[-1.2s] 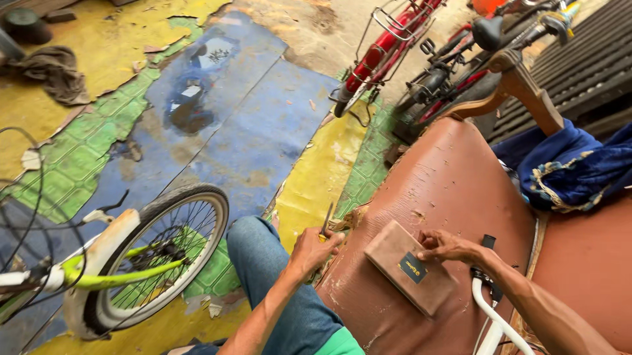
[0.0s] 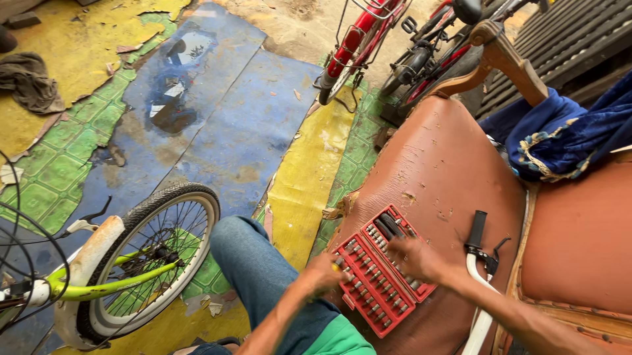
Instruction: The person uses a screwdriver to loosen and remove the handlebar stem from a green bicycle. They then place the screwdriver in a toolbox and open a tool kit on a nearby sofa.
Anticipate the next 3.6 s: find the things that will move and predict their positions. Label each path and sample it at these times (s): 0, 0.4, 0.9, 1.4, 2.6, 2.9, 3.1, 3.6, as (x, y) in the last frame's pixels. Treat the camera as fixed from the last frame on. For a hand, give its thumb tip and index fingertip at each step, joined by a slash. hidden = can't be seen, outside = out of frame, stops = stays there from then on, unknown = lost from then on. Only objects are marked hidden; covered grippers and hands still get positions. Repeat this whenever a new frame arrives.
yellow and black screwdriver: (337, 264) (347, 264) (421, 225) hidden (436, 251) stops
left hand: (349, 280)/(341, 274) (352, 243)/(352, 243) (360, 238)/(347, 230) (323, 228)/(321, 226) (326, 239)/(325, 238) (322, 239)/(321, 237) (321, 238)/(320, 238) (355, 262)/(355, 255)
right hand: (390, 255)/(390, 250) (383, 242)/(382, 237) (422, 234)/(422, 226) (418, 238)/(413, 236) (394, 302)/(399, 300) (395, 301)/(387, 291) (397, 295)/(393, 291) (367, 263)/(363, 257)

